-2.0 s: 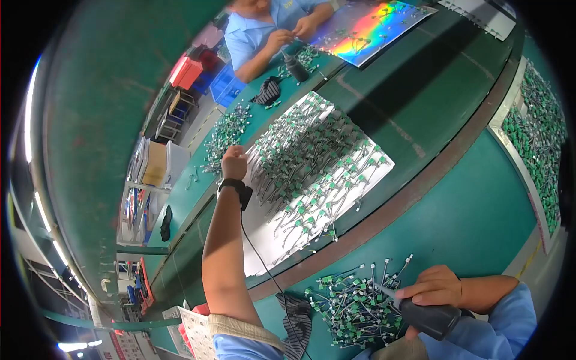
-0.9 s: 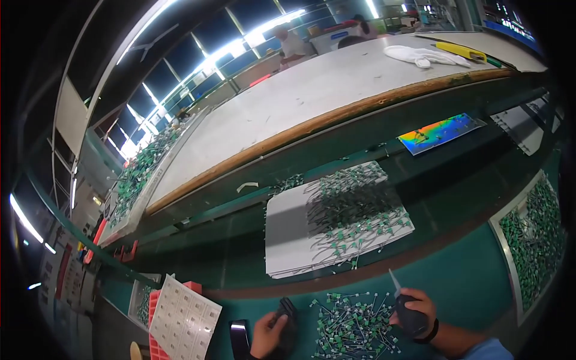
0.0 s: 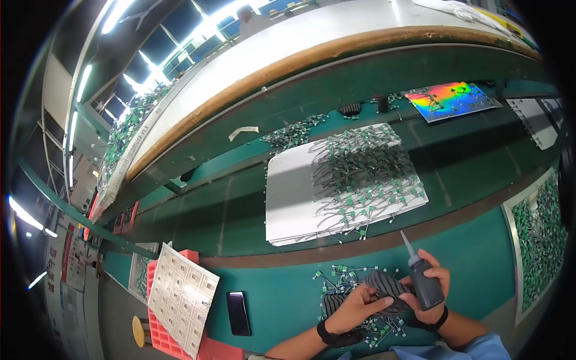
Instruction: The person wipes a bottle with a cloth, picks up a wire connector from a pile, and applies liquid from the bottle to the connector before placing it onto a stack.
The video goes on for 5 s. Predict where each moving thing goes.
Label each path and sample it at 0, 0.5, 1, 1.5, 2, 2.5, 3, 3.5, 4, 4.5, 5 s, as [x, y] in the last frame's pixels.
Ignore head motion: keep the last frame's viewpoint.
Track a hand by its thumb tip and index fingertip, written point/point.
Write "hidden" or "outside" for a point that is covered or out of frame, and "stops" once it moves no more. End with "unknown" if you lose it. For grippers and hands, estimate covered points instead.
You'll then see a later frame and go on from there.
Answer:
dark squeeze bottle with nozzle: [425, 282] [424, 275] [441, 285] [430, 280] [420, 297] [421, 281] [426, 270] [424, 272] [422, 269] [409, 286] [403, 292]
dark striped cloth: [373, 292] [385, 304] [363, 280] [356, 280] [354, 282] [320, 303] [275, 287] stops
green wire connector: hidden hidden hidden hidden hidden hidden hidden hidden [340, 276] [375, 296] [382, 301]
left hand: [388, 300]/[387, 287] [386, 311]/[392, 303] [354, 283]/[354, 288] [345, 283]/[348, 282] [349, 298]/[348, 278] [293, 298]/[309, 281] [243, 290]/[233, 274] [336, 274]/[341, 263] [333, 282]/[337, 272] [363, 299]/[363, 289] [374, 306]/[374, 299]
right hand: [399, 302]/[425, 272] [401, 292]/[425, 265] [442, 306]/[439, 270] [434, 297]/[424, 268] [414, 319]/[412, 286] [434, 287]/[411, 272] [439, 274]/[416, 260] [432, 278]/[411, 262] [426, 276]/[409, 260] [392, 304]/[404, 275] [387, 307]/[394, 285]

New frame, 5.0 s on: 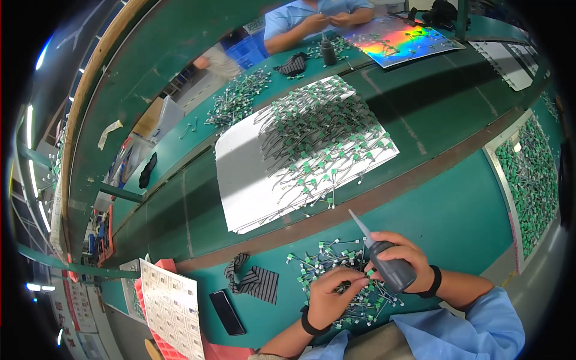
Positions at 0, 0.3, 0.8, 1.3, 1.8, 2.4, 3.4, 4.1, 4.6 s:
dark squeeze bottle with nozzle: [391, 264] [388, 270] [393, 275] [409, 254] [411, 288] [404, 292] stops
green wire connector: [369, 275] [367, 278] [372, 285] [353, 263] [339, 258] [342, 261] stops
left hand: [362, 281]/[360, 274] [364, 285]/[361, 278] [364, 293]/[368, 294] [355, 278]/[358, 279] [344, 271]/[344, 273] [346, 275]/[345, 274] stops
right hand: [376, 282]/[378, 258] [375, 284]/[376, 265] [379, 288]/[382, 274] [390, 274]/[406, 242] [390, 313]/[401, 267] [383, 317]/[393, 272] stops

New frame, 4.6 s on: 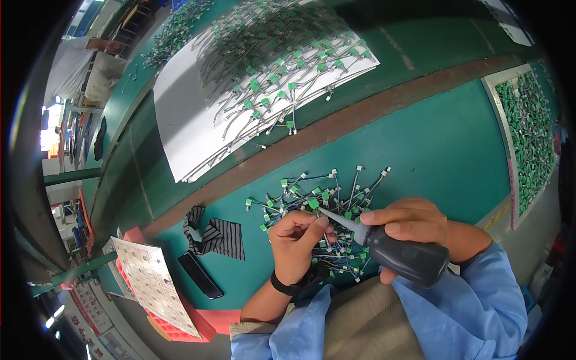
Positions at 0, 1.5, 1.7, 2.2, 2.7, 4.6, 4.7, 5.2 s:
dark squeeze bottle with nozzle: [404, 254] [414, 249] [413, 247] [409, 229] [387, 225] [401, 261] stops
green wire connector: [314, 204] [315, 204] [316, 204] [321, 213] [348, 230] [324, 206] stops
left hand: [321, 223]/[318, 220] [320, 222]/[322, 219] [320, 222]/[322, 219] [322, 232]/[331, 230] [340, 246]/[351, 248] [321, 220]/[331, 217] stops
right hand: [375, 282]/[390, 227] [386, 281]/[401, 219] [385, 279]/[399, 218] [379, 261]/[409, 216] [366, 238]/[374, 214] [372, 281]/[385, 239] stops

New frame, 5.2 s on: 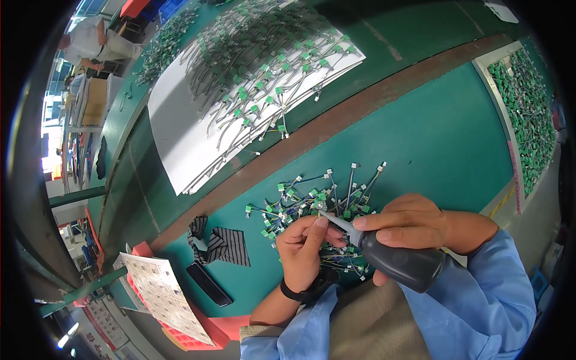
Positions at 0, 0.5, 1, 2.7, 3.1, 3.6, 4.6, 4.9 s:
dark squeeze bottle with nozzle: [399, 258] [400, 259] [395, 254] [419, 248] [416, 241] [379, 219] [378, 224] [372, 232]
green wire connector: [320, 208] [319, 209] [313, 206] [231, 133] stops
green wire connector: hidden hidden hidden hidden [292, 201] [294, 238] [360, 244] [346, 238]
left hand: [320, 221]/[330, 218] [319, 221]/[330, 219] [315, 221]/[327, 217] [280, 193]/[278, 180] [293, 208]/[291, 196] [307, 241]/[296, 234] [332, 259]/[350, 239] [340, 241]/[339, 232]
right hand: [372, 283]/[383, 235] [371, 280]/[381, 236] [369, 276]/[379, 233] [380, 270]/[413, 225] [377, 260]/[408, 222] [359, 245]/[363, 215] [363, 243]/[364, 213] [362, 252]/[359, 227]

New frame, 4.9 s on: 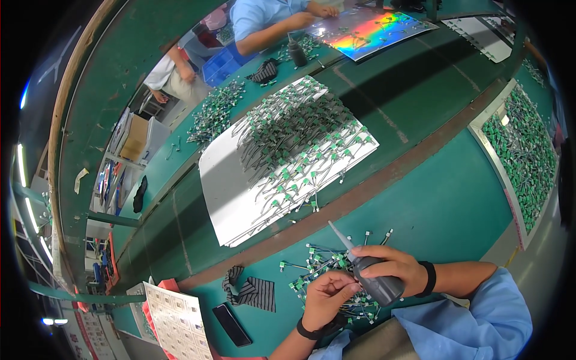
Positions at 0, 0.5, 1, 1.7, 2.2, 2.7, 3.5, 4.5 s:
dark squeeze bottle with nozzle: [376, 278] [378, 271] [408, 276] [404, 292] [405, 291] [405, 292] [406, 289] [380, 274]
green wire connector: [357, 285] [364, 286] [340, 264] [338, 266] [338, 266] [337, 266] [337, 265] [360, 274]
left hand: [354, 289]/[353, 282] [361, 291]/[361, 286] [342, 279]/[346, 276] [340, 277]/[342, 273] [341, 279]/[342, 273] [341, 279]/[342, 273] [338, 278]/[343, 273] [357, 282]/[366, 280]
right hand: [370, 295]/[365, 272] [366, 285]/[366, 265] [384, 295]/[396, 260] [387, 319]/[392, 274] [387, 320]/[390, 274] [387, 320]/[392, 273] [387, 318]/[393, 270] [373, 285]/[372, 268]

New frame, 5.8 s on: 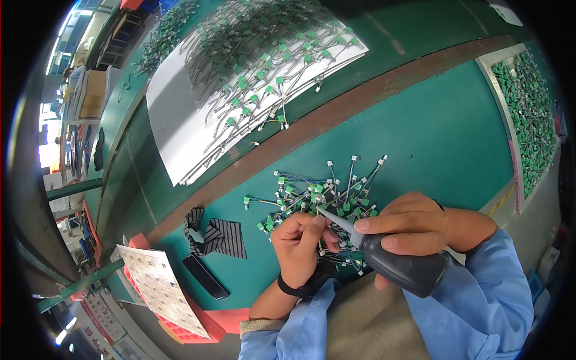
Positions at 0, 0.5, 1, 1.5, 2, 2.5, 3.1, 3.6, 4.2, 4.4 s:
dark squeeze bottle with nozzle: [401, 263] [404, 260] [407, 258] [409, 256] [409, 251] [411, 251] [416, 245] [382, 215] [381, 231] [382, 226]
green wire connector: [318, 205] [318, 204] [318, 204] [305, 201] [212, 123] [219, 115] stops
green wire connector: hidden hidden hidden hidden hidden hidden [328, 196] [328, 242] [358, 245] [359, 245]
left hand: [317, 219]/[327, 223] [317, 219]/[326, 224] [317, 220]/[327, 222] [301, 216]/[313, 216] [203, 137]/[202, 134] [210, 132]/[206, 128] [319, 210]/[321, 197] [320, 248]/[313, 239] [352, 248]/[358, 240] [355, 248]/[361, 244]
right hand: [376, 286]/[389, 240] [376, 286]/[391, 238] [377, 284]/[394, 237] [379, 282]/[399, 234] [377, 278]/[397, 230] [378, 279]/[401, 230] [382, 268]/[410, 229] [361, 231]/[371, 209] [365, 241]/[370, 231] [362, 241]/[371, 224]

